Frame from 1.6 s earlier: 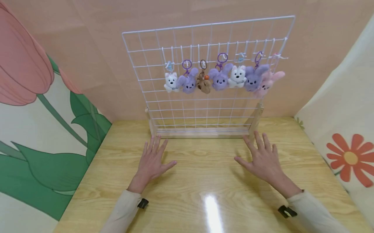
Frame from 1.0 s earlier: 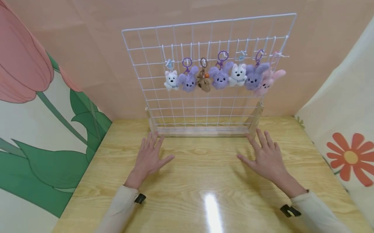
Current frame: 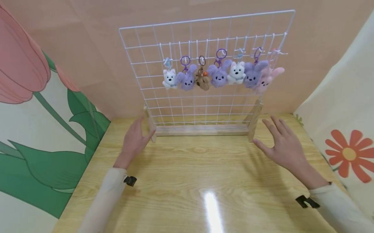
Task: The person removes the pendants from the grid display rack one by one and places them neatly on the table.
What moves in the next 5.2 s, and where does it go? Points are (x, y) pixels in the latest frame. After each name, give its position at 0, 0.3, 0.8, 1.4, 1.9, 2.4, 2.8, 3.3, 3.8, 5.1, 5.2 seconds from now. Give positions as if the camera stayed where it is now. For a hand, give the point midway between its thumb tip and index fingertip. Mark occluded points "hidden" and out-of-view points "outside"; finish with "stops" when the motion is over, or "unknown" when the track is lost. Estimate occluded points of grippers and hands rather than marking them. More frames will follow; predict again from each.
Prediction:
pink plush bunny keychain: (265, 81) (265, 81) (265, 81) (265, 81) (265, 81) (266, 79) (266, 80) (266, 79) (267, 79) (279, 91) (279, 94)
left hand: (156, 123) (152, 117) (154, 109) (155, 106) stops
right hand: (266, 131) (272, 122) (284, 107) (297, 81) (297, 59) (285, 52) (284, 52) (286, 49) (289, 49) (301, 61) (301, 65)

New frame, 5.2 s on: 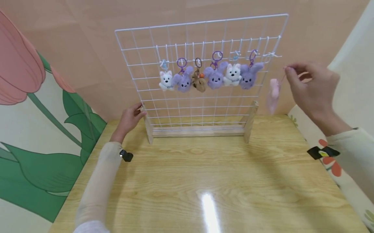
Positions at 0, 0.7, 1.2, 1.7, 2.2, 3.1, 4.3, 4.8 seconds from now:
pink plush bunny keychain: (273, 95) (271, 120) (265, 139) (263, 152) (259, 162) (251, 160) (246, 160) (246, 160)
right hand: (295, 68) (291, 99) (282, 122) (279, 138) (274, 148) (259, 142) (249, 148) (251, 142)

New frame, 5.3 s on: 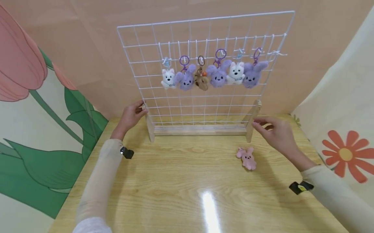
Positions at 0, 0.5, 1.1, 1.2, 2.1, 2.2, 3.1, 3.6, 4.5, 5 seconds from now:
purple plush bunny keychain: (252, 76) (252, 76) (252, 76) (252, 76) (252, 76) (252, 76) (252, 75) (253, 75) (258, 78) (258, 88)
right hand: (260, 122) (273, 96) (276, 67) (274, 64) (266, 57) (266, 57) (264, 56) (267, 57) (275, 58) (274, 70)

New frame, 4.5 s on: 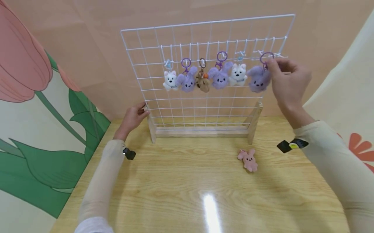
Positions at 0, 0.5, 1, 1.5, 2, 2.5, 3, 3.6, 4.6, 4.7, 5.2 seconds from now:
purple plush bunny keychain: (259, 80) (258, 90) (252, 103) (246, 117) (242, 128) (238, 141) (235, 154) (234, 167) (232, 164) stops
right hand: (275, 60) (274, 72) (267, 89) (259, 105) (255, 118) (249, 132) (246, 146) (243, 158) (238, 152) stops

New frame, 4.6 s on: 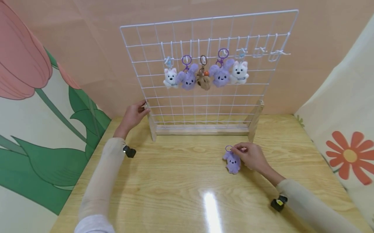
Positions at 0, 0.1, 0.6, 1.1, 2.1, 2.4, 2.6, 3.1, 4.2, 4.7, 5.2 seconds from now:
right hand: (239, 150) (238, 150) (238, 151) (236, 150) (245, 122) (248, 110) (250, 101) (255, 75) (248, 57) stops

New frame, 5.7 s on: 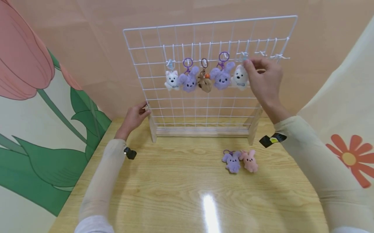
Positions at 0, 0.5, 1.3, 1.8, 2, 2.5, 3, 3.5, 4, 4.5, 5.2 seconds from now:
white plush dog keychain: (240, 78) (239, 85) (231, 104) (226, 118) (225, 123) (220, 139) (214, 156) (214, 167) (217, 164) (216, 161) (216, 160)
right hand: (252, 62) (251, 70) (242, 92) (236, 108) (234, 115) (230, 133) (223, 149) (222, 160) (223, 157) (223, 152) (222, 150)

